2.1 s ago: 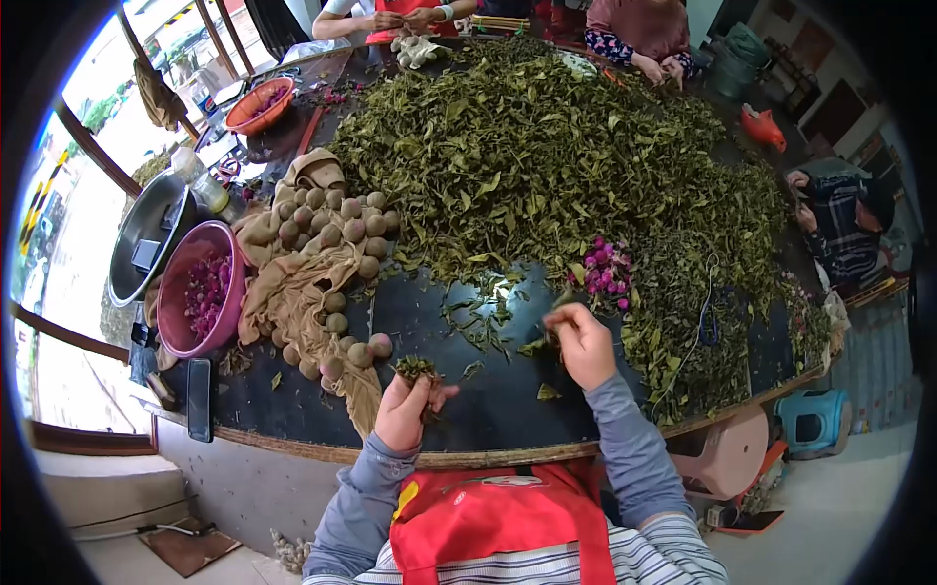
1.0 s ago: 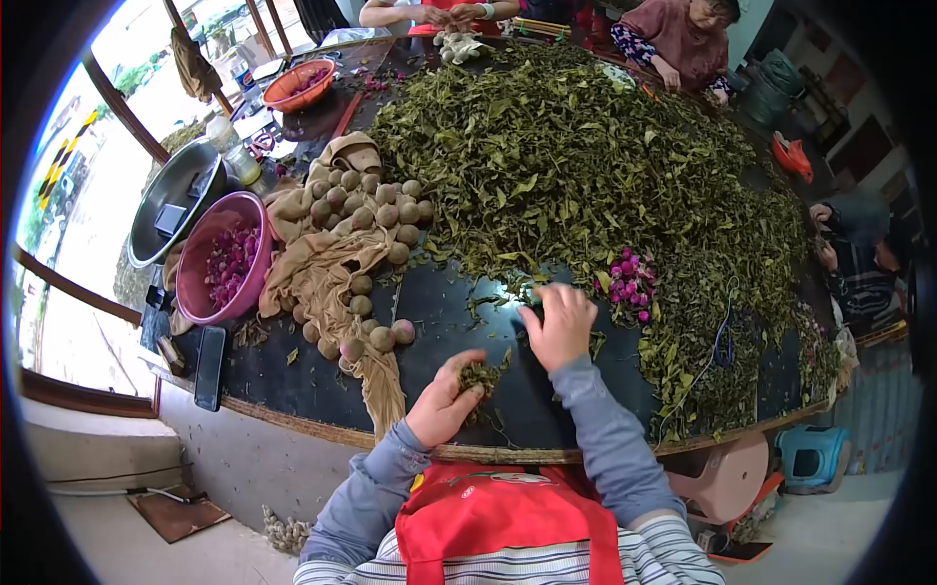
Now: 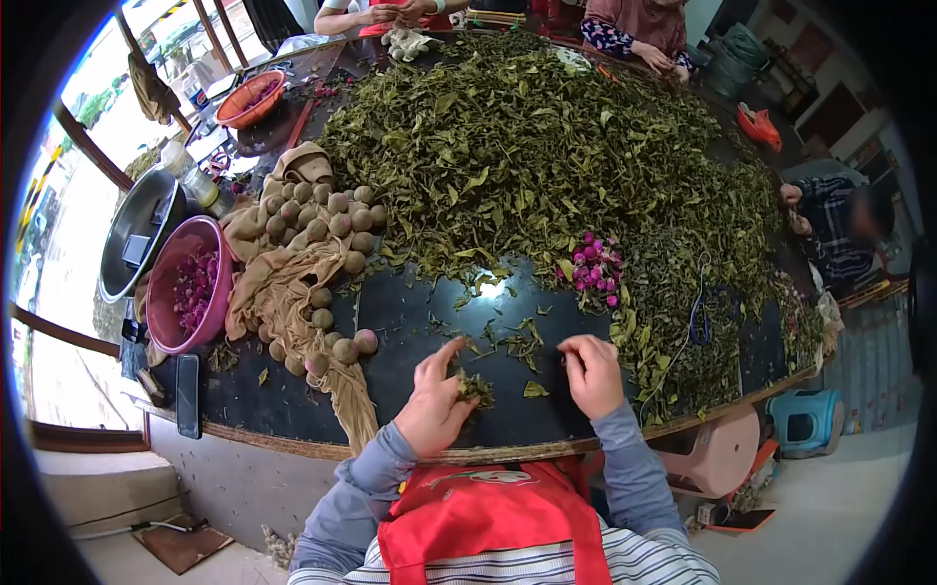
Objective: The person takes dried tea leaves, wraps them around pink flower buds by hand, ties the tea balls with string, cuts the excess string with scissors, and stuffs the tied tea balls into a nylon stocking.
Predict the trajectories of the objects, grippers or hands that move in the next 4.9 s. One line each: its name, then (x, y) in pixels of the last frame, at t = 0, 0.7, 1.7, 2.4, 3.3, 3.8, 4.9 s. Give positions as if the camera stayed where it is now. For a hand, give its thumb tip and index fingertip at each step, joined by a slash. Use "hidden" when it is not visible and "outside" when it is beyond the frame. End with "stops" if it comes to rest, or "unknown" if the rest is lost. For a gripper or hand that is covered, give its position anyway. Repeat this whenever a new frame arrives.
bundle of tea leaves: (473, 390) (494, 386) (402, 378) (459, 363) (472, 366) (475, 364) (485, 360)
pink flower bud: hidden hidden hidden hidden (551, 344) (493, 378) hidden
left hand: (468, 392)/(474, 373) (486, 395)/(492, 388) (403, 369)/(413, 366) (457, 373)/(466, 368) (489, 380)/(490, 375) (507, 391)/(503, 363) (473, 400)/(487, 353)
right hand: (555, 357)/(556, 349) (509, 379)/(519, 371) (445, 344)/(450, 341) (490, 364)/(490, 343) (555, 350)/(557, 343) (506, 384)/(506, 373) (489, 362)/(491, 359)

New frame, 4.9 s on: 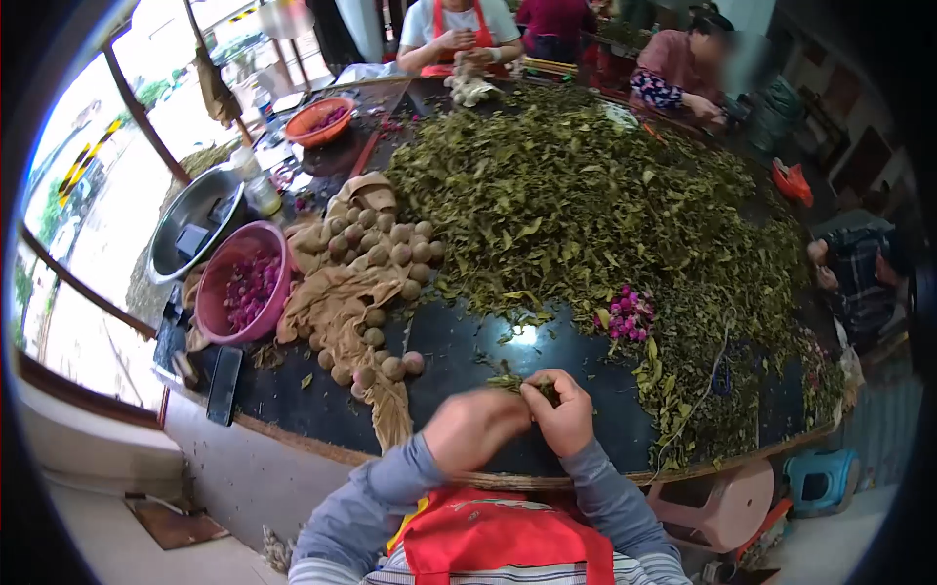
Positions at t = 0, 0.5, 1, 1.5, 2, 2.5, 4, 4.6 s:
bundle of tea leaves: (524, 389) (509, 393) (475, 403) (485, 413) (486, 396) (466, 391) (491, 383) (504, 381)
white string: (717, 358) (717, 358) (713, 386) (707, 376) (648, 387) (507, 401) (515, 403) (542, 397)
left hand: (510, 422)/(529, 380) (517, 395)/(521, 382) (497, 411)/(496, 407) (508, 414)/(504, 411) (507, 404)/(504, 397) (489, 393)/(494, 382) (499, 368)/(496, 364) (508, 400)/(509, 393)
right hand: (527, 392)/(529, 390) (537, 396)/(541, 388) (732, 340)/(731, 337) (734, 310)/(737, 311) (618, 367)/(618, 362) (522, 401)/(521, 396) (518, 417)/(509, 405) (533, 413)/(536, 395)

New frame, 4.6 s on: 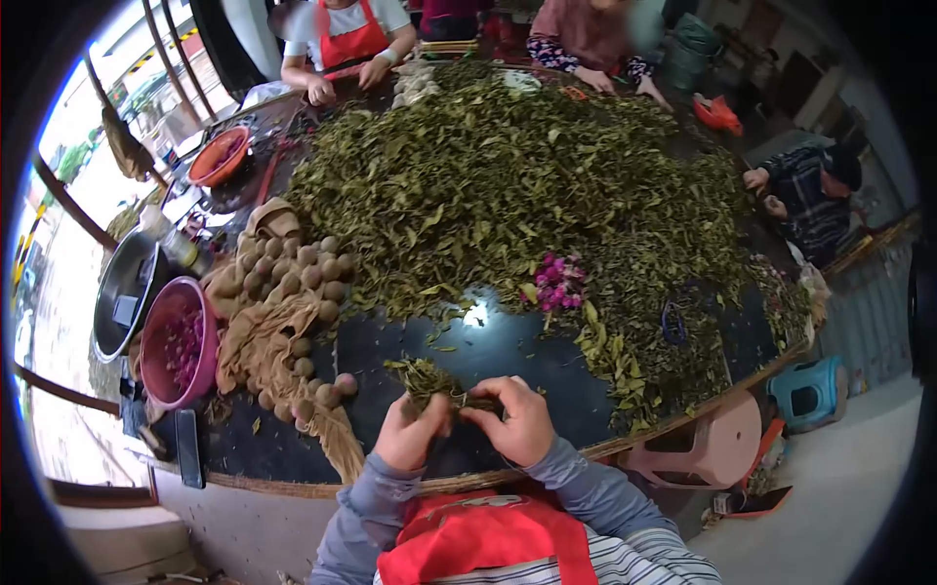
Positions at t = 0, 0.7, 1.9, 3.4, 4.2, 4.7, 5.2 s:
bundle of tea leaves: (432, 386) (445, 413) (467, 410) (525, 378) (495, 374) (433, 378) (411, 368)
white string: (464, 401) hidden (506, 442) (528, 439) (528, 439) hidden hidden
left hand: (441, 404)/(442, 396) (458, 428)/(460, 401) (459, 424)/(466, 387) (515, 396)/(529, 362) (463, 391)/(476, 370) (428, 376)/(451, 376) (412, 370)/(436, 364)
right hand: (469, 413)/(466, 394) (471, 409)/(464, 374) (608, 352)/(598, 348) (543, 378)/(548, 355) (511, 395)/(506, 365) (453, 392)/(449, 377) (429, 399)/(424, 371)

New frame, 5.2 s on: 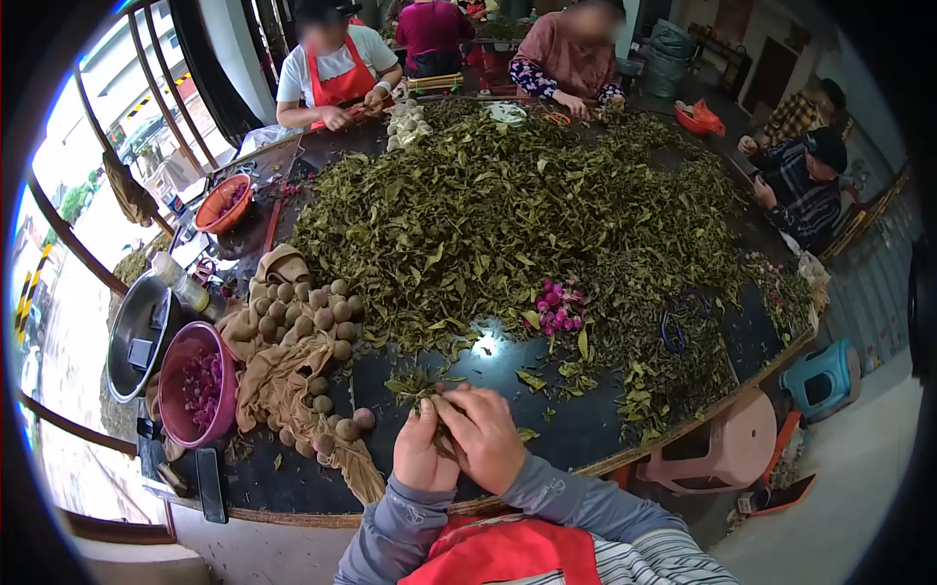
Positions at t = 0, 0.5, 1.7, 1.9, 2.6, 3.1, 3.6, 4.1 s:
bundle of tea leaves: (425, 398) (433, 392) (480, 486) (478, 481) (464, 461) (482, 477) (468, 460) (458, 413)
white string: hidden hidden (498, 467) (515, 460) (462, 418) (463, 434) (451, 422) (450, 401)
left hand: (426, 400)/(448, 392) (451, 419)/(447, 396) (444, 457)/(445, 452) (435, 478)/(437, 467) (433, 450)/(431, 434) (439, 453)/(437, 447) (424, 431)/(423, 427) (432, 413)/(424, 405)
right hand: (443, 425)/(437, 399) (473, 431)/(456, 404) (520, 483)/(507, 476) (548, 457)/(540, 456) (495, 396)/(488, 394) (473, 420)/(468, 414) (467, 408)/(463, 407) (474, 403)/(458, 390)

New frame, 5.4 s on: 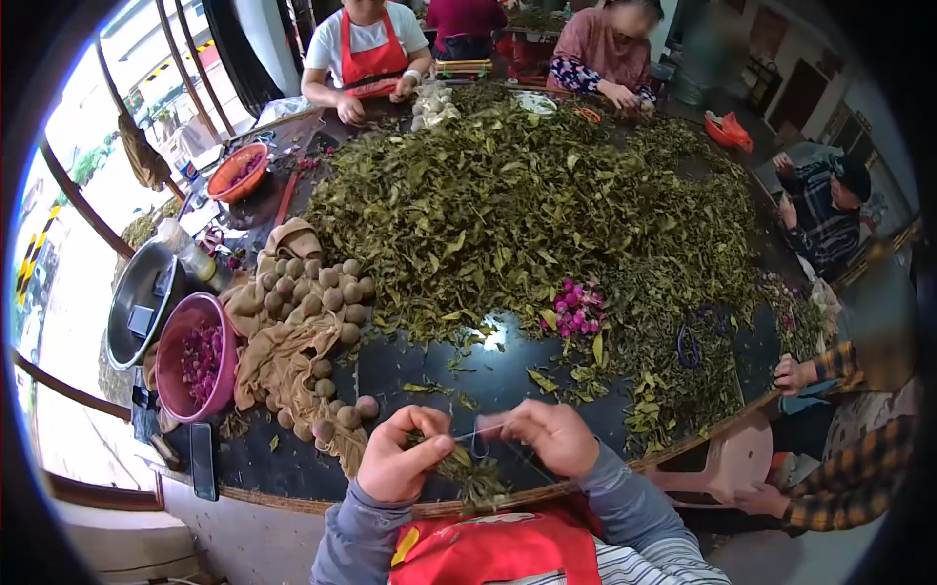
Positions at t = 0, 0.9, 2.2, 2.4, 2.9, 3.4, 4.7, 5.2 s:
bundle of tea leaves: (468, 471) (476, 453) (513, 399) (507, 433) (486, 444) hidden (578, 350) (578, 350)
white string: (471, 433) (668, 396) (666, 382) stops
blue-handled scissors: (693, 338) (693, 338) (623, 444) (669, 336) (680, 318) stops
beige nylon stocking with tea balls: (302, 379) (302, 379) (302, 379) (302, 379) (302, 379) (302, 403) (382, 395) (414, 423)
left hand: (446, 450)/(434, 442) (491, 424)/(479, 415) (544, 388)/(537, 374) (521, 434)/(517, 420) (475, 458)/(460, 446) (373, 482)/(360, 477) (428, 497)/(437, 486) (433, 530)/(441, 513)
right hand: (501, 439)/(488, 435) (711, 328)/(708, 309) (627, 414)/(607, 422) (670, 329)/(681, 309) (557, 394)/(561, 368) (444, 443)/(423, 420) (515, 445)/(490, 436) (519, 469)/(502, 465)

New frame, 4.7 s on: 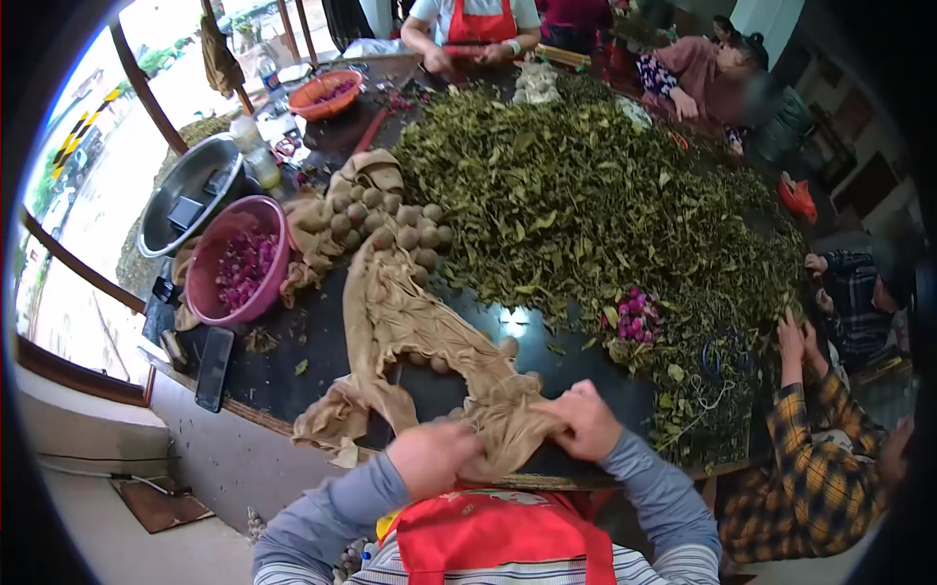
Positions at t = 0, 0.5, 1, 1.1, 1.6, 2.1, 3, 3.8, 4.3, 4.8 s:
bundle of tea leaves: (632, 357) (632, 357) (632, 357) (632, 357) (632, 357) (632, 357) (624, 350) (593, 416) (595, 407) (607, 408)
beige nylon stocking with tea balls: (447, 345) (470, 382) (463, 363) (462, 358) (469, 352) (470, 348) (462, 341) (474, 348) stops
left hand: (459, 459)/(473, 450) (454, 494)/(465, 479) (497, 450)/(496, 437) (510, 454)/(512, 441) (501, 461)/(503, 442) (505, 451)/(495, 432) (617, 361)/(626, 344) (586, 402)/(585, 396) (585, 405)/(583, 399) (599, 414)/(595, 399)
right hand: (554, 429)/(535, 413) (547, 453)/(534, 445) (554, 451)/(544, 446) (556, 447)/(546, 441) (530, 420)/(528, 404) (526, 422)/(530, 400) (530, 424)/(534, 409) (601, 410)/(603, 391) (595, 417)/(601, 392) (617, 420)/(627, 393)

